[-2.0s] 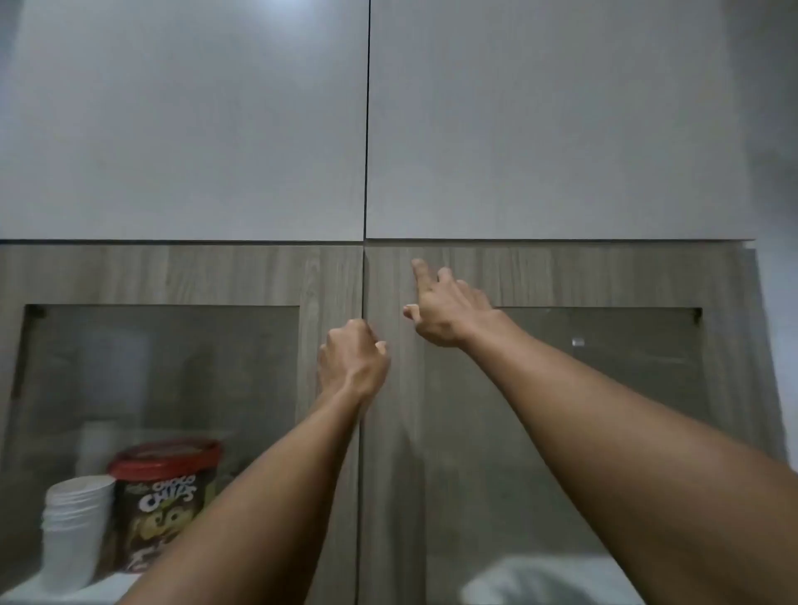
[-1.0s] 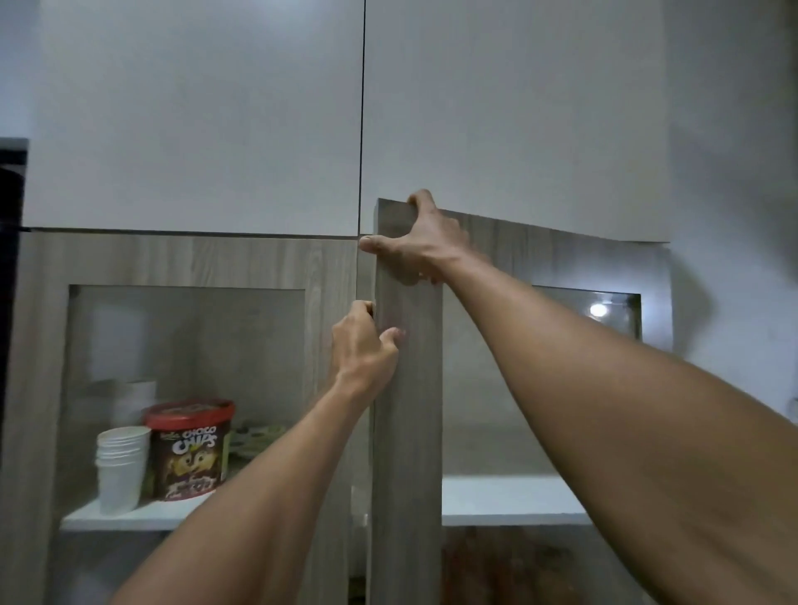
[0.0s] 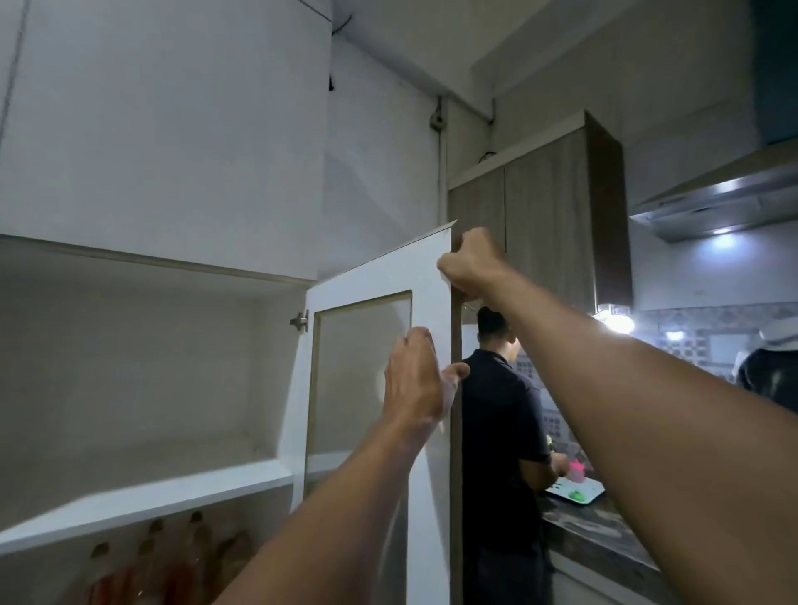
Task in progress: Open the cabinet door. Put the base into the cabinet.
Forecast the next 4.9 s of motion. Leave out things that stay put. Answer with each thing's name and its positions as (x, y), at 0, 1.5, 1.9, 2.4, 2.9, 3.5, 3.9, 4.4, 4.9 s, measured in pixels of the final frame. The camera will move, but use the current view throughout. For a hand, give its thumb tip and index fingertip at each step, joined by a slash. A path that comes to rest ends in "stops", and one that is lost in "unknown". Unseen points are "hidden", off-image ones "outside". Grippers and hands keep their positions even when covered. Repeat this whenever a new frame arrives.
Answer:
wood-framed glass cabinet door: (380, 443) (412, 442) stops
round black kettle base: hidden hidden hidden hidden outside outside outside outside (45, 505)
left hand: (468, 359)/(435, 335) (245, 419)/(210, 404) outside unknown
right hand: (450, 268)/(447, 264) (288, 389)/(287, 359) outside unknown

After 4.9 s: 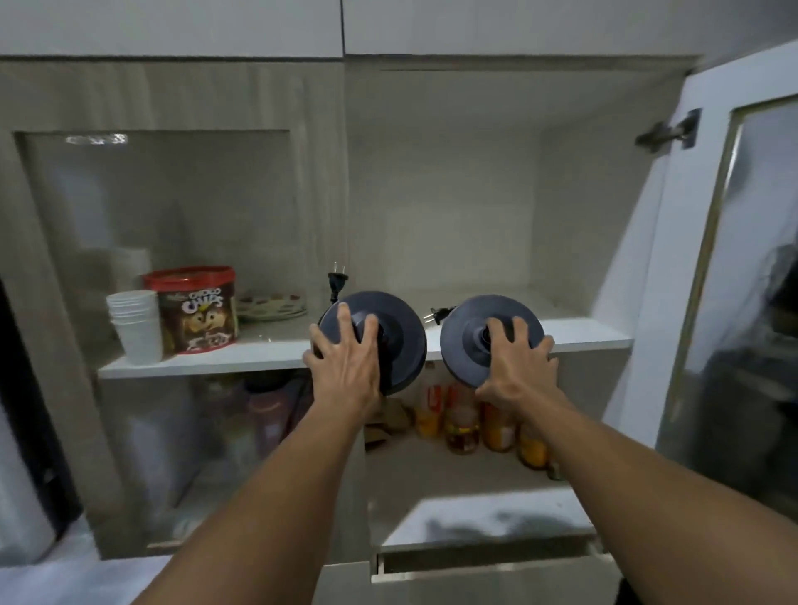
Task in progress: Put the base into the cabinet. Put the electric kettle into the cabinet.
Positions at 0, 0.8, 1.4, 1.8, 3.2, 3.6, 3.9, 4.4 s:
round black kettle base: (372, 342) (453, 314) (448, 316) (455, 320) stops
round black kettle base: (491, 341) (519, 313) (504, 310) (522, 305) hidden hidden hidden (519, 319)
steel electric kettle: hidden hidden hidden hidden outside outside outside (402, 539)
left hand: (380, 395)/(370, 318) (456, 341)/(438, 309) (451, 336)/(436, 309) (442, 330)/(425, 315) unknown
right hand: (481, 389)/(488, 324) (507, 333)/(518, 308) (497, 329)/(511, 302) (498, 329)/(500, 303) outside outside outside (418, 524)/(418, 503)

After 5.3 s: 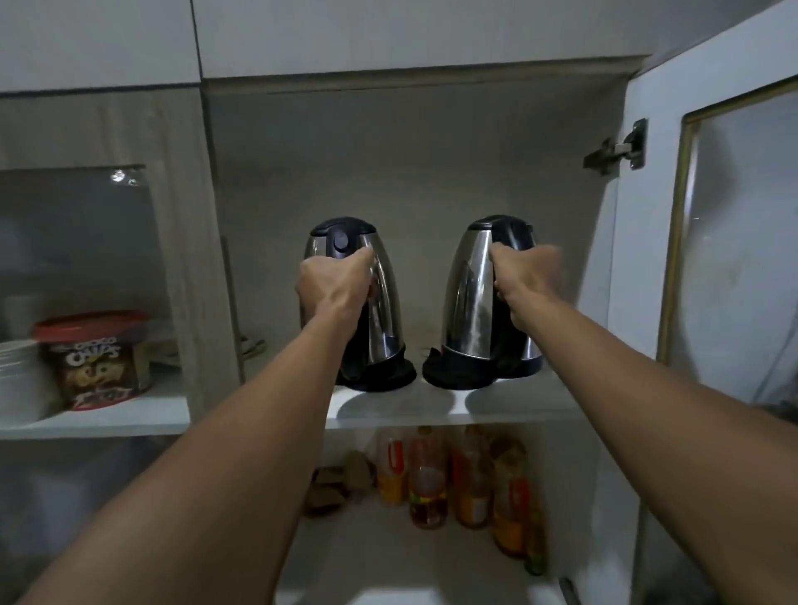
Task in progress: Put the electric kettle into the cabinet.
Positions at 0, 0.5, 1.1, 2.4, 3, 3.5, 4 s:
round black kettle base: (380, 377) (380, 377) (380, 377) (382, 372) (402, 343) (404, 340) (395, 344)
round black kettle base: (461, 372) (461, 372) (461, 372) (438, 375) (446, 343) (447, 338) (455, 340)
steel electric kettle: (350, 299) (367, 316) (376, 316) (365, 313) (388, 297) (391, 294) (382, 293)
steel electric kettle: (494, 297) (427, 303) (441, 304) (407, 304) (429, 284) (439, 279) (450, 287)
left hand: (369, 251)/(368, 268) (378, 283)/(378, 295) (387, 300)/(386, 305) (381, 356)/(365, 346) (396, 330)/(379, 324) (401, 332)/(375, 334) (379, 337)/(361, 328)
right hand: (495, 249)/(491, 258) (453, 281)/(462, 291) (451, 302)/(450, 303) (442, 349)/(471, 358) (445, 326)/(469, 325) (445, 327)/(478, 331) (436, 332)/(456, 333)

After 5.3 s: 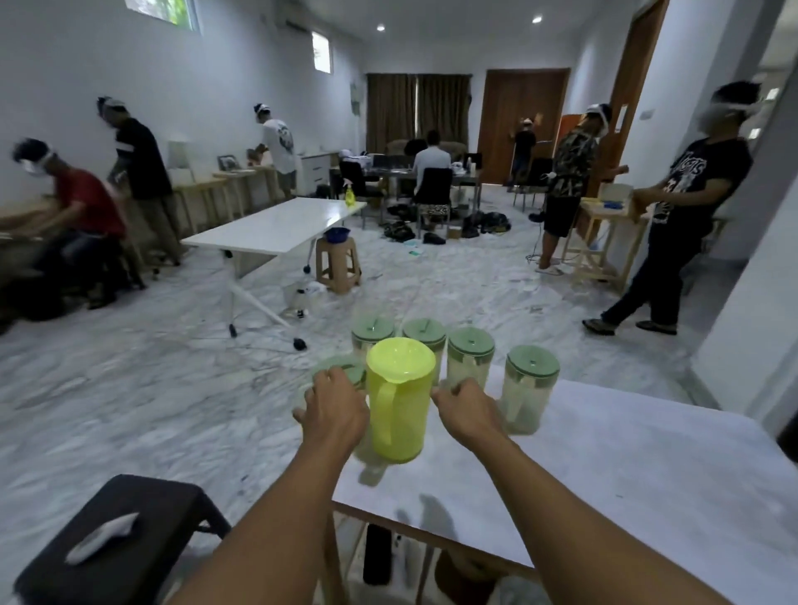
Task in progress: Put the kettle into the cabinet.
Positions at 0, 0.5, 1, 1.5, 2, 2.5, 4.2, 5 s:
lime-yellow plastic pitcher: (400, 398) (393, 386) (383, 402) (519, 409) hidden hidden hidden hidden
clear pitcher with green lid: (342, 378) (333, 390) (330, 402) (462, 337) outside hidden hidden hidden
left hand: (357, 389)/(340, 378) (333, 400)/(304, 378) (337, 393)/(328, 404) (478, 276)/(487, 316) unknown
right hand: (433, 386)/(450, 398) (371, 392)/(399, 398) (388, 389)/(390, 412) (577, 327)/(566, 356) unknown

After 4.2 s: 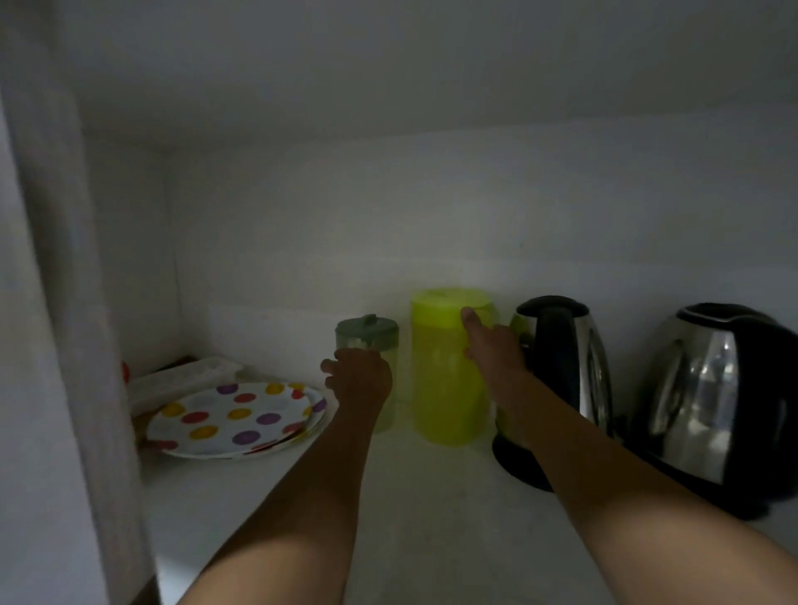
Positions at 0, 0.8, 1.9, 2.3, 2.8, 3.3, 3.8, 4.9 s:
left hand: (366, 352)/(347, 359) (429, 456)/(389, 462) unknown
right hand: (465, 305)/(469, 337) (552, 501)/(572, 473) unknown

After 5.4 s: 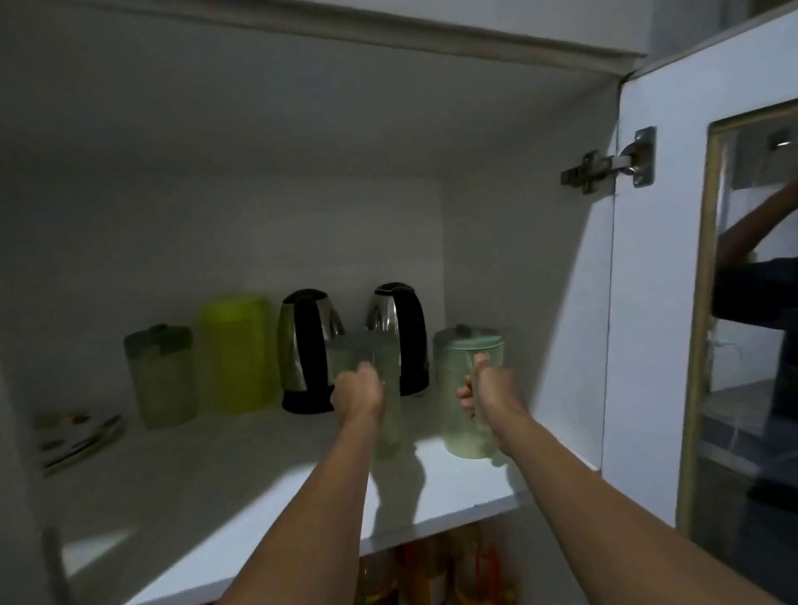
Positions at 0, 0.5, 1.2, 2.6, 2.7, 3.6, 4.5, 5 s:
clear pitcher with green lid: (367, 393) (381, 354) (371, 350) stops
clear pitcher with green lid: (469, 392) (455, 352) stops
left hand: (363, 365)/(379, 382) (385, 329)/(392, 348) (396, 364)/(375, 388) unknown
right hand: (481, 356)/(466, 382) (455, 332)/(447, 345) (454, 354)/(466, 382) unknown

